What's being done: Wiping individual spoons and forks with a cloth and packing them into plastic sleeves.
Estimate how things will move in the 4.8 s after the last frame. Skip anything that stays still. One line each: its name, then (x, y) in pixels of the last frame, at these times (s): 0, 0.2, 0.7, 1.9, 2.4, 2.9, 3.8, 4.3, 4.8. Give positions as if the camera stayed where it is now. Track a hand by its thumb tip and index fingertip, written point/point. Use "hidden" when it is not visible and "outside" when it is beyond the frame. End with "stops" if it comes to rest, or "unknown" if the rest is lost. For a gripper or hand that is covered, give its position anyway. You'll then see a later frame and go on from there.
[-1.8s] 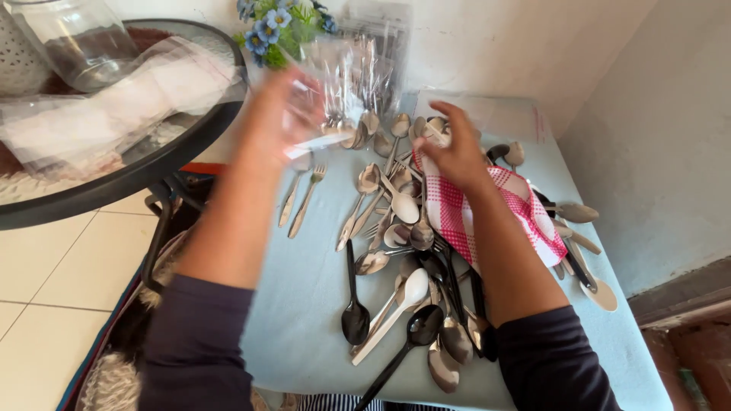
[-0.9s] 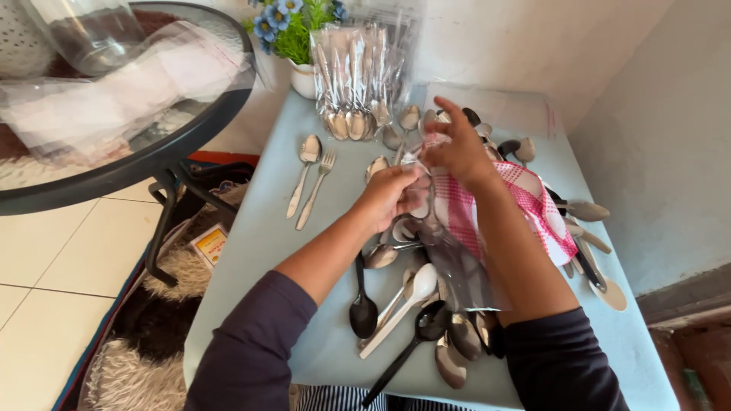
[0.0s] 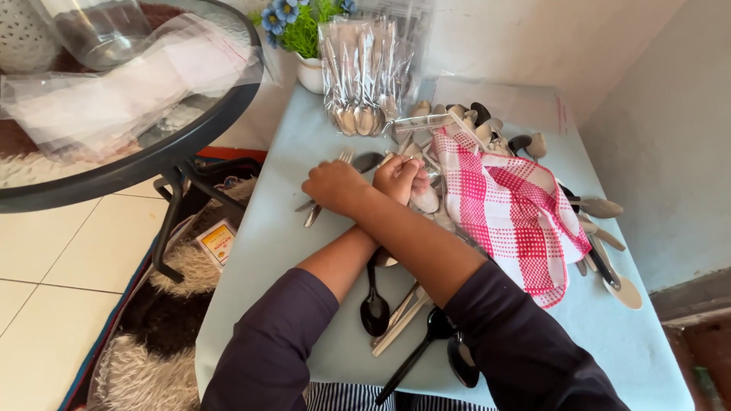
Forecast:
clear plastic sleeve: (432, 194) (429, 194) (440, 214) (441, 233) (436, 235) (431, 235) (426, 229) (427, 224) (423, 187)
metal spoon: (343, 180) (342, 179) (445, 83) (468, 111) (458, 127) (451, 139) (442, 167) (441, 172) (440, 161)
metal fork: (328, 192) (323, 198) (448, 83) (475, 104) (460, 115) (443, 127) (421, 155) (415, 165) (409, 161)
left hand: (415, 162)/(421, 163) (412, 161)/(417, 161) (427, 166)/(420, 175) (436, 175)/(432, 169) (432, 173)/(433, 169) (431, 172)/(431, 164) (425, 169)/(425, 163) (423, 161)/(423, 157) (428, 132)/(427, 130)
right hand: (323, 189)/(320, 192) (325, 187)/(324, 193) (451, 73)/(453, 65) (473, 88)/(476, 87) (456, 106)/(463, 102) (450, 112)/(456, 119) (439, 127)/(442, 143) (438, 133)/(448, 143) (453, 103)/(459, 107)

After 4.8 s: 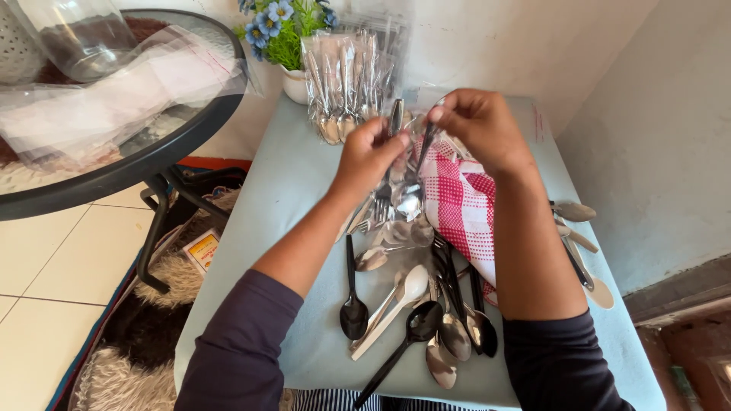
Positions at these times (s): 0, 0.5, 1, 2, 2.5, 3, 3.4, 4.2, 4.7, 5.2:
clear plastic sleeve: (402, 194) (401, 166) (387, 159) (386, 163) (385, 162) (384, 164) (384, 164) (383, 161) (379, 176) (377, 177)
metal spoon: (419, 169) (417, 180) (404, 168) (400, 176) (396, 175) (395, 176) stops
metal fork: (388, 169) (375, 186) (365, 179) (365, 180) (365, 179) (363, 179) (363, 180) (364, 180) (359, 183) (359, 183)
left hand: (406, 141)/(405, 139) (400, 134)/(402, 125) (367, 134)/(376, 127) (356, 126)/(363, 120) (352, 123)/(358, 113) (359, 122)/(360, 117) (361, 119)/(361, 119) (354, 112)/(363, 106) (357, 152)/(356, 136) (350, 151)/(350, 145)
right hand: (428, 113)/(435, 117) (443, 91)/(442, 96) (421, 116)/(417, 112) (412, 127)/(413, 118) (406, 129)/(414, 123) (398, 117)/(403, 119) (401, 112)/(406, 118) (407, 117)/(411, 110) (395, 152)/(399, 132) (399, 156)/(402, 147)

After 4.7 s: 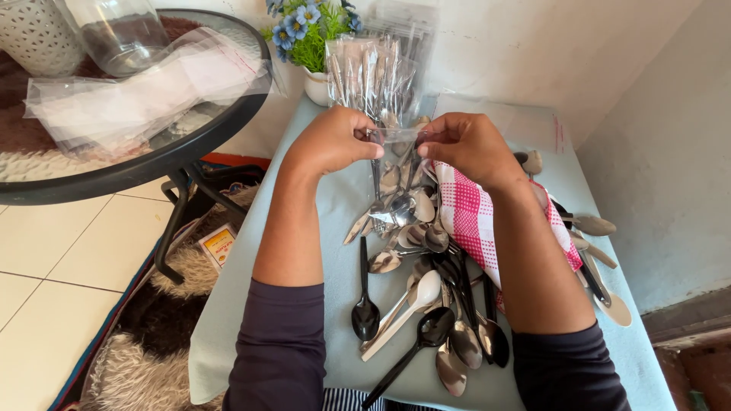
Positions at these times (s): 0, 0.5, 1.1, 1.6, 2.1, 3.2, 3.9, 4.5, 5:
pink and white checkered cloth: (474, 217) (474, 217) (474, 217) (474, 217) (474, 217) (474, 217) (474, 217) (474, 205) (491, 216)
clear plastic sleeve: (396, 178) (394, 180) (386, 153) (337, 95) (314, 92) (337, 78) (342, 76) (364, 92) (364, 92)
metal spoon: (410, 183) (407, 183) (398, 155) (341, 102) (319, 97) (340, 82) (345, 80) (371, 97) (371, 97)
metal fork: (377, 185) (375, 186) (363, 155) (320, 94) (299, 88) (321, 77) (328, 75) (352, 93) (352, 93)
left hand: (377, 153)/(376, 138) (370, 152)/(370, 147) (376, 128)/(371, 128) (335, 92)/(334, 73) (337, 105)/(307, 69) (359, 137)/(335, 93) (365, 142)/(334, 90) (319, 126)/(293, 109) (397, 176)/(387, 169)
right hand: (415, 155)/(420, 136) (418, 160)/(421, 150) (420, 140)/(423, 130) (372, 102)/(376, 91) (365, 92)/(363, 84) (369, 151)/(360, 141) (370, 144)/(366, 131) (430, 163)/(440, 145) (456, 173)/(459, 176)

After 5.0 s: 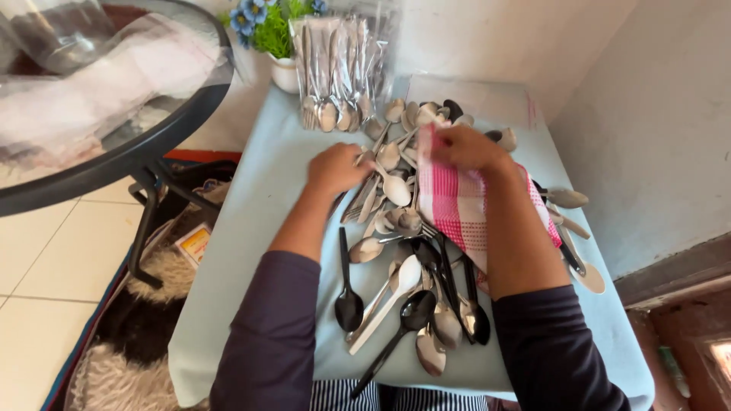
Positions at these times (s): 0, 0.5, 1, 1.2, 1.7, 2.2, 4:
pink and white checkered cloth: (466, 201) (467, 168) (452, 187) (449, 182) (467, 173) (573, 102) (615, 134)
bunch of metal spoons: (356, 177) (388, 150) (391, 135) (390, 140) (433, 121) (471, 179) (443, 158)
left hand: (373, 164)/(363, 156) (397, 138)/(398, 138) (429, 143)/(429, 131) (441, 137)/(438, 117) (447, 131)/(437, 90) (462, 197)/(469, 175) (456, 176)/(440, 133)
right hand: (433, 157)/(436, 159) (466, 102)/(464, 96) (423, 117)/(412, 92) (424, 136)/(409, 86) (456, 96)/(443, 88) (530, 91)/(521, 86) outside

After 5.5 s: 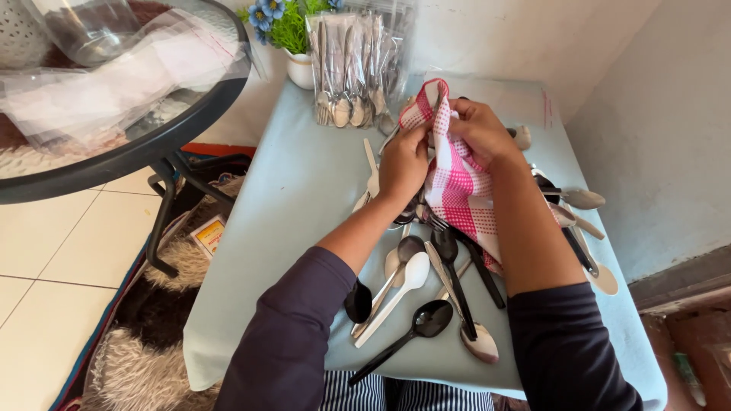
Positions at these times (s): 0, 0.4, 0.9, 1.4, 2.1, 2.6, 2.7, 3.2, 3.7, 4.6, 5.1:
bunch of metal spoons: (425, 139) (430, 108) (433, 110) (427, 129) (435, 132) (441, 136) (438, 136) (428, 90) (388, 94) (425, 110) (419, 124)
left hand: (424, 135)/(435, 118) (421, 127)/(428, 111) (433, 133)/(425, 100) (435, 135)/(430, 108) (445, 132)/(442, 114) (446, 138)/(452, 134) (447, 136)/(451, 132) (415, 116)/(414, 106) (387, 91)/(399, 91) (426, 117)/(415, 88) (432, 118)/(430, 122)
right hand: (437, 120)/(434, 110) (439, 119)/(440, 101) (429, 119)/(438, 97) (429, 108)/(433, 100) (449, 89)/(451, 93) (459, 82)/(461, 94) (452, 87)/(449, 97) (417, 104)/(416, 109) (405, 134)/(400, 137) (464, 79)/(448, 91) (436, 98)/(434, 96)

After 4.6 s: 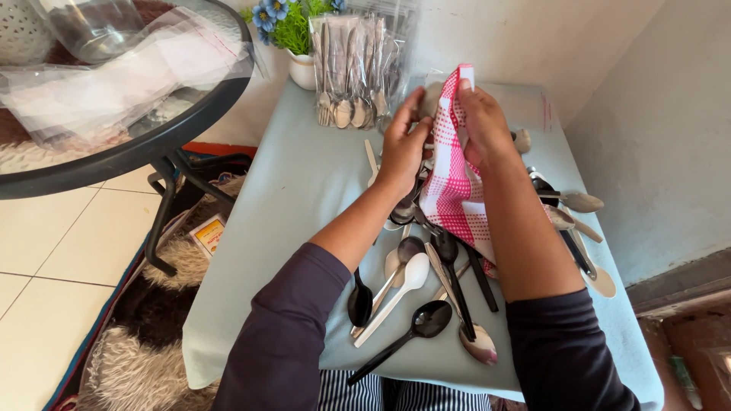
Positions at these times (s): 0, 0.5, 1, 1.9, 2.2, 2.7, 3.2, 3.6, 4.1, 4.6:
bunch of metal spoons: (427, 112) (421, 126) (436, 105) (438, 107) (436, 103) (441, 107) (429, 124) (444, 122) (426, 119) (433, 128)
left hand: (428, 118)/(417, 90) (434, 119)/(432, 124) (430, 115)/(437, 117) (433, 118)/(439, 122) (427, 117)/(438, 131) (432, 120)/(440, 134) (434, 126)/(441, 137) (440, 128)/(447, 133) (438, 125)/(439, 130) (445, 134)/(452, 133)
right hand: (466, 82)/(450, 94) (438, 100)/(436, 99) (473, 81)/(458, 93) (455, 90)/(452, 95) (463, 83)/(454, 95) (464, 89)/(458, 97) (444, 105)/(445, 99) (461, 87)/(459, 101) (443, 100)/(438, 87) (458, 86)/(457, 80)

